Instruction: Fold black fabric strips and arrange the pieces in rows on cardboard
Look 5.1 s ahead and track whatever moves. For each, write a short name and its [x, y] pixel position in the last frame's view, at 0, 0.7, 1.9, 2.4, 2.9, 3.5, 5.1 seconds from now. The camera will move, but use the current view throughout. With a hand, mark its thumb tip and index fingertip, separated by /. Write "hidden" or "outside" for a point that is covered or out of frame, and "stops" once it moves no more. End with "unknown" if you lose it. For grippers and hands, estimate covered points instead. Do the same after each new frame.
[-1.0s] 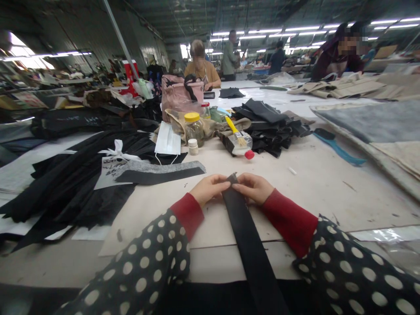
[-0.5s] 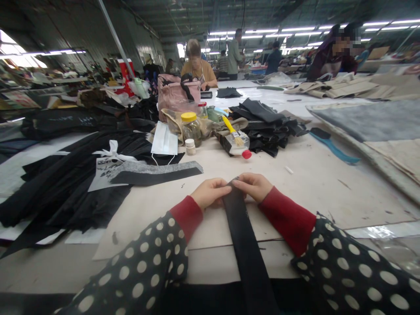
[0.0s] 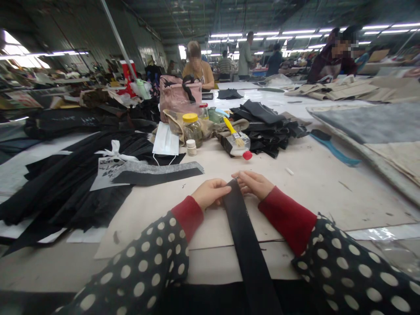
long black fabric strip: [247, 243] [254, 244] [245, 246] [247, 245] [243, 241] [244, 228] [263, 226]
left hand: [233, 188]/[228, 192] [237, 192]/[232, 196] [236, 193]/[229, 197] [235, 191]/[229, 195] [230, 184]/[225, 188] [220, 171]/[217, 175] [234, 179]/[232, 172]
right hand: [234, 176]/[234, 179] [236, 175]/[239, 186] [247, 167]/[256, 175] [235, 182]/[239, 185] [250, 164]/[253, 171] [229, 188]/[234, 190] [234, 173]/[230, 183]

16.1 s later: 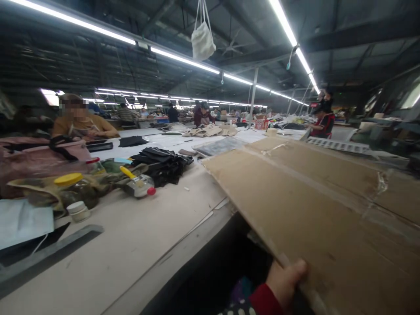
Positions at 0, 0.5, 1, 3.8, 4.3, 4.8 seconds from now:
large brown cardboard sheet: hidden hidden [256, 191] [225, 184] stops
yellow-handled brush: [130, 176] [130, 176] [130, 176] [126, 173] [149, 154] [133, 177]
olive cloth rag: hidden hidden hidden [136, 170] [141, 170] [130, 187]

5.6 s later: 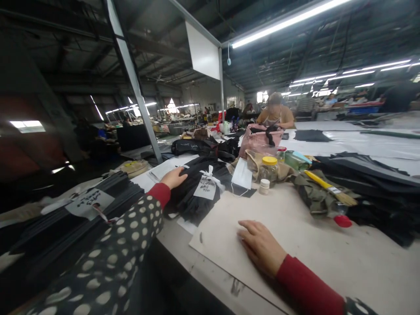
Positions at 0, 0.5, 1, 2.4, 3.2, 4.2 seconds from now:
stack of black fabric strips: hidden hidden [188, 177] [300, 239] [287, 229] [280, 226]
left hand: [188, 176]/[186, 170] [199, 172]/[192, 168] [190, 174]/[192, 168] [291, 245]/[292, 228] [302, 239]/[304, 223] [299, 239]/[302, 225]
right hand: [247, 239]/[238, 236] [245, 240]/[235, 236] [248, 240]/[237, 235] [351, 250]/[338, 228] [356, 250]/[349, 250] unknown

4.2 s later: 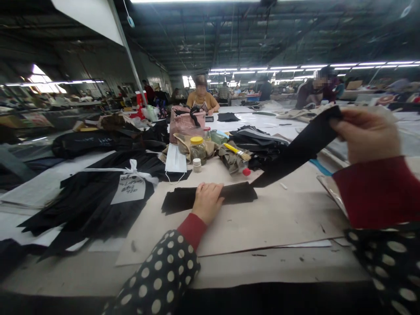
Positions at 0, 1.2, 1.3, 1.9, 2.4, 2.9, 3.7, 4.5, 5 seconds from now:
stack of black fabric strips: [210, 195] [209, 195] [209, 195] [207, 208] [208, 198] [213, 191] [214, 181] [219, 194] [221, 191]
left hand: [223, 198]/[224, 187] [223, 199]/[224, 188] [224, 200]/[223, 192] [225, 209]/[226, 208] [216, 198]/[214, 182] [210, 191]/[204, 191] [203, 187]/[201, 182] [187, 198]/[186, 187] [194, 199]/[192, 184]

